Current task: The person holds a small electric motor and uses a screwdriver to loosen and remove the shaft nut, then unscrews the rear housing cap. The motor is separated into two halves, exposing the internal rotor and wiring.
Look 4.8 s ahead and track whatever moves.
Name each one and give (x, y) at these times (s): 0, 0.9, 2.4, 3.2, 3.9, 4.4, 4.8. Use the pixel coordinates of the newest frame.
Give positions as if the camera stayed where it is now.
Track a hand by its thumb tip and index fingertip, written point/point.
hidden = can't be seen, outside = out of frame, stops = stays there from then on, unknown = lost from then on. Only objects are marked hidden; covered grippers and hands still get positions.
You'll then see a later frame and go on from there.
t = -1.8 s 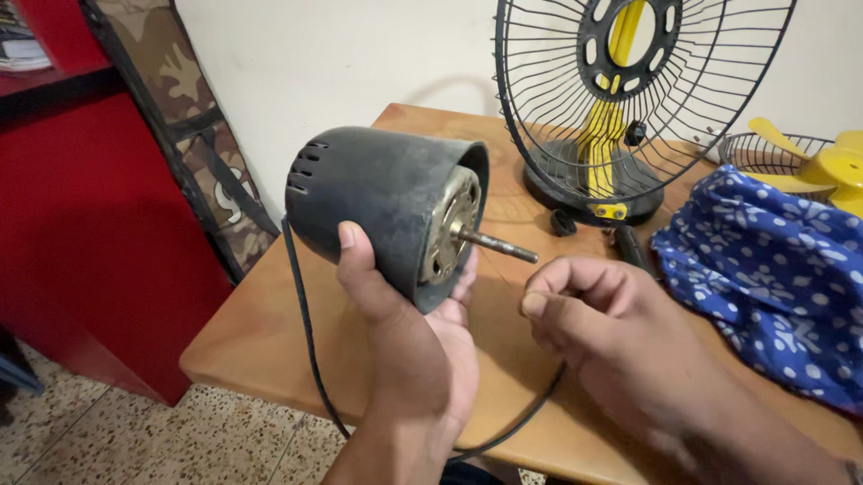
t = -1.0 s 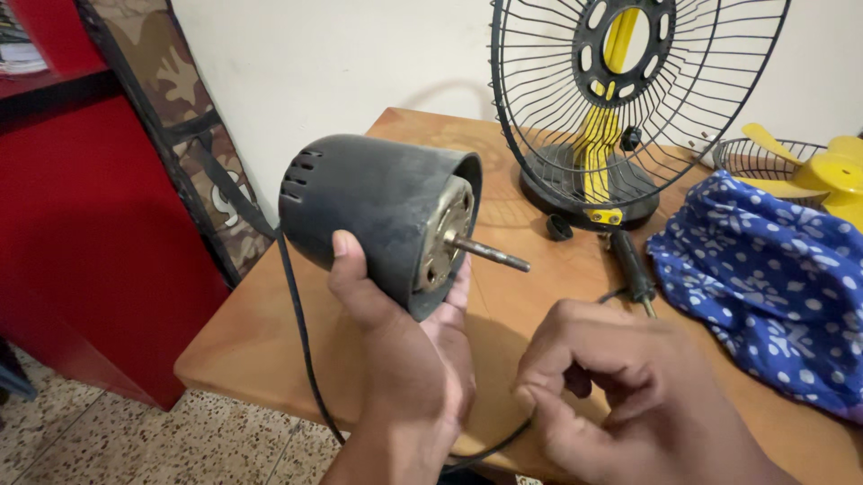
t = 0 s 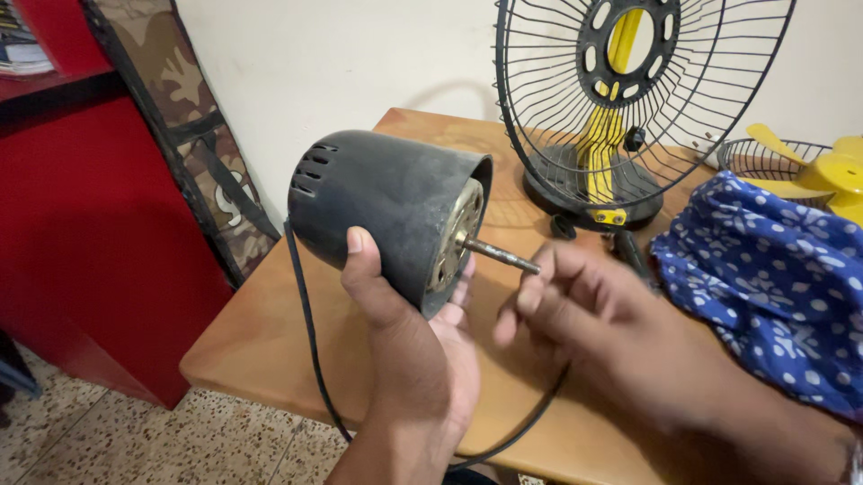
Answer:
left hand: (340, 243)/(398, 203) (343, 236)/(395, 197) (346, 246)/(405, 207) (330, 245)/(461, 226) (344, 246)/(403, 206) stops
right hand: (529, 288)/(527, 310) (681, 237)/(703, 217) (496, 227)/(485, 249) (507, 302)/(500, 322) (517, 282)/(527, 263) (510, 251)/(511, 267) (532, 256)/(540, 287)

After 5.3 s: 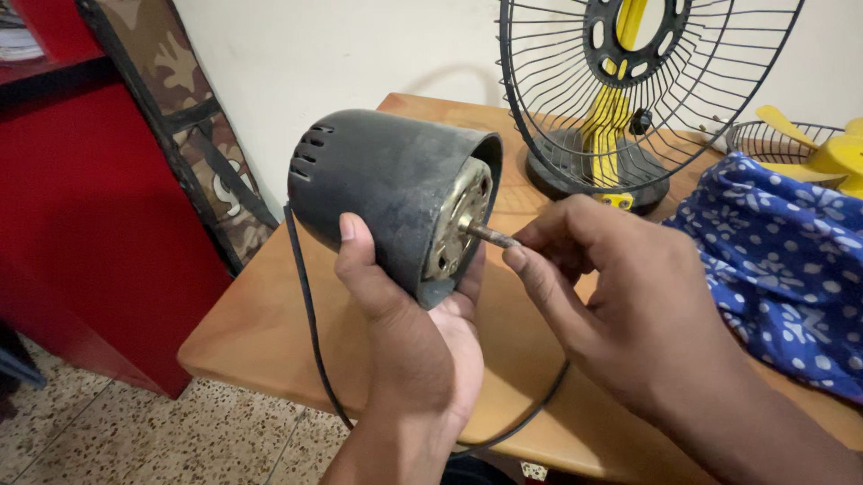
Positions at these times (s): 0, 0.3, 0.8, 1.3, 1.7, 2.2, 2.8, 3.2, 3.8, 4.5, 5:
left hand: (334, 230)/(407, 193) (339, 228)/(407, 189) (328, 227)/(406, 179) (338, 223)/(420, 182) (334, 218)/(422, 185) (339, 221)/(421, 184) (343, 222)/(417, 197) (330, 221)/(434, 215) (333, 221)/(426, 193) (334, 230)/(401, 173) (330, 230)/(388, 167)
right hand: (522, 266)/(538, 255) (535, 241)/(535, 274) (522, 237)/(534, 255) (542, 228)/(531, 283) (529, 221)/(504, 238) (501, 238)/(518, 224) (510, 290)/(516, 294) (496, 273)/(456, 271) (497, 261)/(489, 256) (596, 226)/(596, 240) (605, 219)/(598, 221)

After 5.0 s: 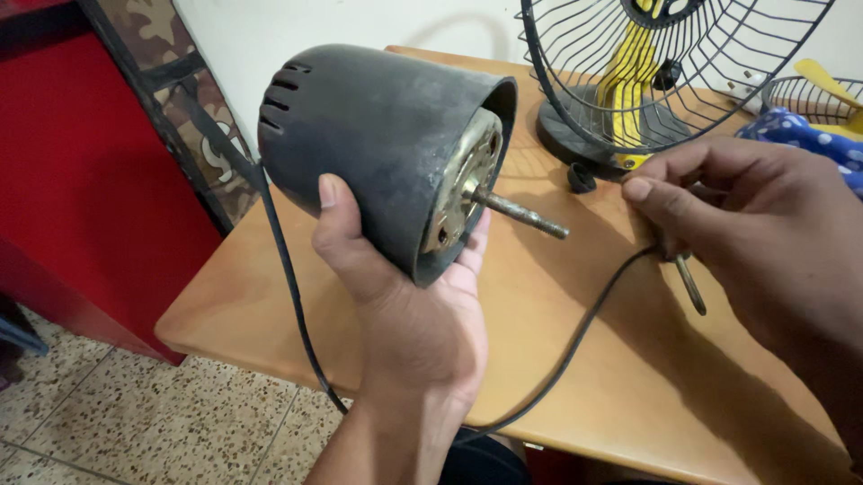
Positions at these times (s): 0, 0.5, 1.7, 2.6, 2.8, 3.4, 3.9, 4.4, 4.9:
left hand: (313, 196)/(386, 122) (312, 192)/(383, 120) (325, 191)/(428, 151) (324, 197)/(403, 138) (320, 195)/(400, 133) (307, 198)/(387, 128) (303, 206)/(400, 125) (317, 201)/(422, 138) (320, 198)/(484, 232)
right hand: (638, 187)/(629, 190) (646, 206)/(652, 193) (500, 216)/(514, 189) (544, 187)/(524, 221) (556, 190)/(539, 223) (619, 197)/(627, 193) (541, 177)/(518, 220) (515, 210)/(504, 231) (520, 222)/(484, 248)

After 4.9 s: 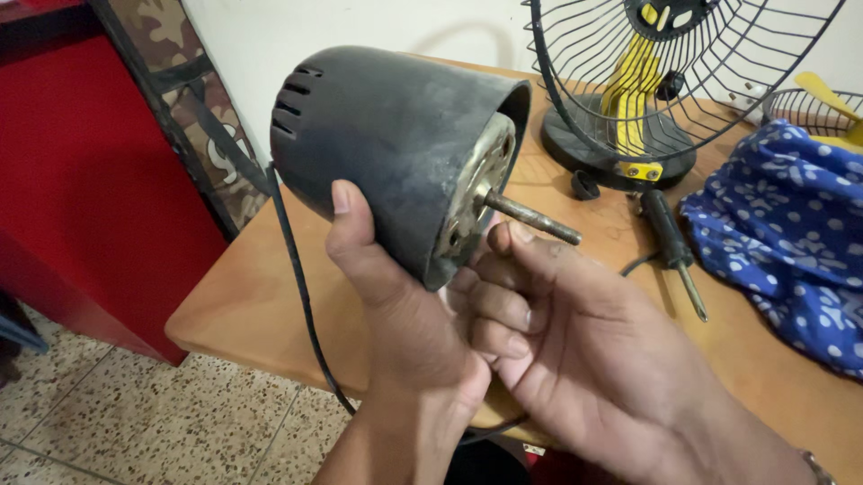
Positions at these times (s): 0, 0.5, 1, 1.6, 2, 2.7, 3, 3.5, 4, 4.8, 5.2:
black electric fan motor with cord: (399, 155) (403, 146) (412, 142) (393, 156) (398, 156) (398, 150) (403, 150) (392, 153) (388, 145) (388, 151) (392, 152)
left hand: (329, 201)/(488, 234) (355, 184)/(414, 151) (379, 194)/(402, 129) (332, 199)/(397, 145) (342, 193)/(407, 145) (345, 197)/(414, 151) (349, 195)/(410, 141) (333, 191)/(404, 149) (359, 202)/(404, 149) (350, 196)/(402, 151) (348, 197)/(395, 150)
right hand: (523, 224)/(489, 250) (563, 240)/(552, 277) (594, 246)/(586, 262) (570, 279)/(572, 283) (708, 176)/(718, 202) (509, 225)/(527, 215) (519, 195)/(524, 229) (527, 254)/(522, 269) (612, 238)/(584, 267) (517, 226)/(536, 186) (507, 205)/(518, 202)

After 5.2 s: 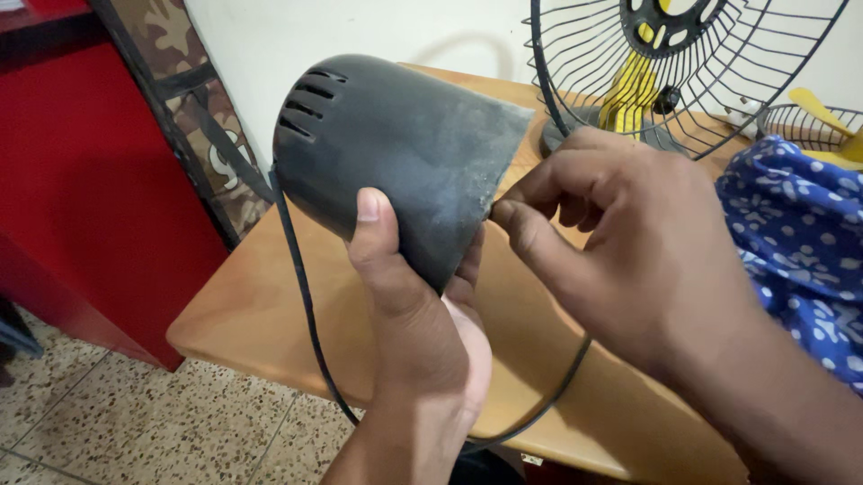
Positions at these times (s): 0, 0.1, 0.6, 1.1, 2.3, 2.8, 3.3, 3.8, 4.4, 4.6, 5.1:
left hand: (355, 206)/(400, 159) (361, 203)/(406, 157) (348, 212)/(413, 163) (341, 199)/(414, 175) (351, 212)/(400, 157) (343, 201)/(398, 160) (328, 214)/(388, 159) (337, 213)/(388, 157) (334, 210)/(386, 156) (345, 210)/(391, 153) (342, 203)/(392, 154)
right hand: (509, 215)/(520, 212) (519, 208)/(529, 228) (517, 242)/(505, 254) (544, 261)/(522, 275) (617, 191)/(607, 202) (652, 241)/(651, 249) (590, 320)/(596, 300) (732, 102)/(738, 132) (619, 369)/(632, 361) (728, 169)/(730, 215) (770, 172)/(762, 185)

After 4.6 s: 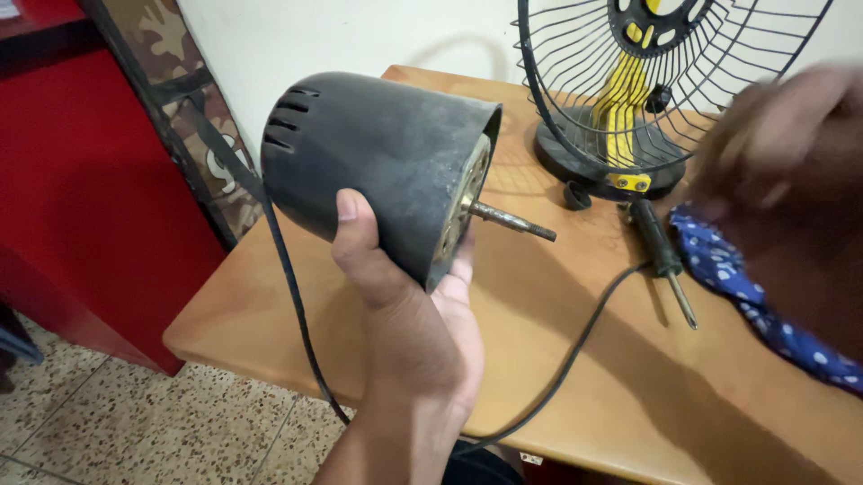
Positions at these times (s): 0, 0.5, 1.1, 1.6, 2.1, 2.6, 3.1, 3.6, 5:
left hand: (338, 211)/(384, 155) (335, 205)/(385, 156) (328, 208)/(383, 153) (324, 210)/(375, 157) (324, 215)/(392, 166) (321, 209)/(412, 187) (320, 215)/(383, 155) (321, 211)/(396, 163) (307, 217)/(371, 152)
right hand: (717, 167)/(720, 212) (762, 170)/(754, 182) (651, 273)/(664, 270) (644, 318)/(649, 307) (501, 266)/(511, 219) (501, 306)/(495, 306) (522, 286)/(541, 251) (473, 238)/(481, 234) (543, 237)/(526, 236)

